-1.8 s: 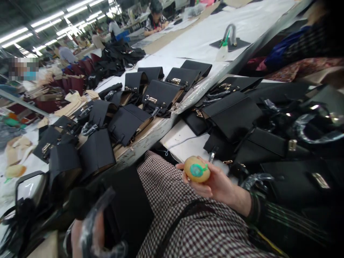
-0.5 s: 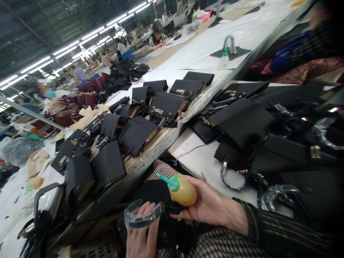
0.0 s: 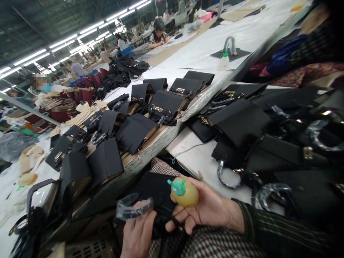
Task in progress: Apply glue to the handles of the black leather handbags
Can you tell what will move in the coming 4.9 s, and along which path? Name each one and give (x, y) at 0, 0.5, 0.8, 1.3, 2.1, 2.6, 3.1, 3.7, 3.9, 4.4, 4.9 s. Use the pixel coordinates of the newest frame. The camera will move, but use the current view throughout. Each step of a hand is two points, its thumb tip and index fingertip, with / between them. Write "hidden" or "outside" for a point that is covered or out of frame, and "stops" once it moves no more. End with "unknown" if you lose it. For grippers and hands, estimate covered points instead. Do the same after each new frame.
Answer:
yellow glue bottle with green nozzle: (185, 193) (194, 192) (186, 193) (183, 190) (190, 173) (177, 180) (176, 176) (157, 174) (151, 171) (161, 160) (180, 179)
black leather handbag with wrapped handles: (153, 204) (137, 228) (156, 215) (158, 210) (129, 242) (160, 237) (162, 235) (168, 226) (170, 225) (166, 225) (155, 232)
left hand: (146, 224)/(154, 215) (119, 219)/(122, 217) (146, 203)/(153, 196) (157, 213)/(159, 201) (106, 236)/(103, 232) (136, 208)/(134, 206) (141, 203)/(136, 205) (147, 201)/(139, 185) (147, 201)/(137, 180) (145, 205)/(140, 195) (133, 205)/(132, 196)
right hand: (184, 175)/(175, 205) (186, 171)/(176, 201) (180, 173)/(174, 201) (181, 172)/(170, 196) (188, 162)/(180, 167) (178, 168)/(172, 178) (176, 163)/(169, 181) (156, 160)/(144, 176) (149, 158)/(139, 178) (160, 150)/(158, 161) (178, 187)/(174, 159)

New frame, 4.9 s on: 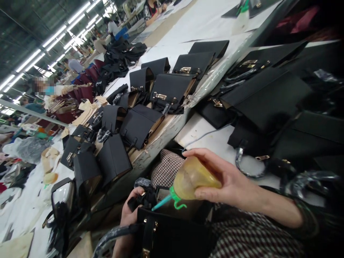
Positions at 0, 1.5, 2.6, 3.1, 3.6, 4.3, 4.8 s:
yellow glue bottle with green nozzle: (195, 181) (190, 196) (204, 186) (206, 179) (207, 164) stops
black leather handbag with wrapped handles: (169, 231) (171, 239) (169, 232) (172, 227) (170, 211) (172, 213) (173, 214)
left hand: (144, 205)/(142, 193) (144, 209)/(141, 197) (144, 204)/(142, 195) (145, 201)/(144, 191) (160, 180)/(158, 175) (162, 180)/(160, 175) (165, 181)/(162, 175)
right hand: (193, 191)/(185, 156) (184, 214)/(181, 176) (202, 194)/(201, 167) (201, 187)/(202, 161) (205, 168)/(204, 151) (202, 170)/(202, 154) (200, 173)/(199, 154)

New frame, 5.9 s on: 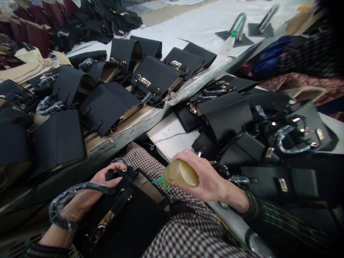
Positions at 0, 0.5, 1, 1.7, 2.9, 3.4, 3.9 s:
yellow glue bottle with green nozzle: (180, 175) (174, 170) (181, 178) (186, 176) (187, 183) (190, 172) (193, 162)
left hand: (126, 177)/(125, 169) (126, 177)/(126, 169) (126, 176)/(126, 170) (128, 178)/(126, 170) (127, 184)/(123, 175) unknown
right hand: (172, 185)/(173, 162) (165, 179)/(169, 157) (174, 188)/(175, 167) (177, 184)/(179, 164) (178, 194)/(177, 175) unknown

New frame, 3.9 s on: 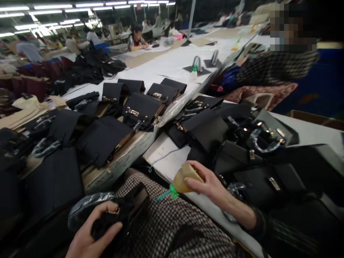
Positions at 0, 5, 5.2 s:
yellow glue bottle with green nozzle: (187, 179) (181, 219) (181, 213)
right hand: (184, 180)/(182, 169) (174, 216)/(173, 211) (173, 213)/(174, 207)

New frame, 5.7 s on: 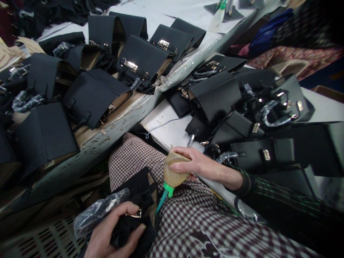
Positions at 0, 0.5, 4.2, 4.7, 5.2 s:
yellow glue bottle with green nozzle: (177, 169) (172, 161) hidden (242, 151) (288, 161)
left hand: (139, 225)/(135, 212) (138, 217)/(131, 205) outside (182, 143)/(183, 140) (209, 125)/(204, 124)
right hand: (170, 167)/(170, 163) (167, 161)/(168, 156) unknown

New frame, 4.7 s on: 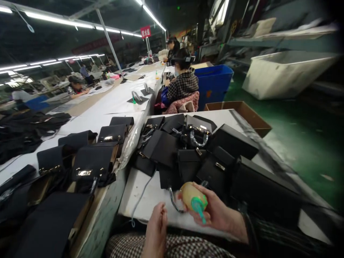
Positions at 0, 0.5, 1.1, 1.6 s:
yellow glue bottle with green nozzle: (193, 198) (218, 183) (190, 214) outside
black leather handbag with wrapped handles: (169, 177) (175, 173) outside hidden
left hand: (162, 213)/(163, 205) (171, 174)/(168, 176) outside outside
right hand: (188, 184)/(180, 198) (216, 172)/(205, 180) (185, 196)/(177, 223) outside

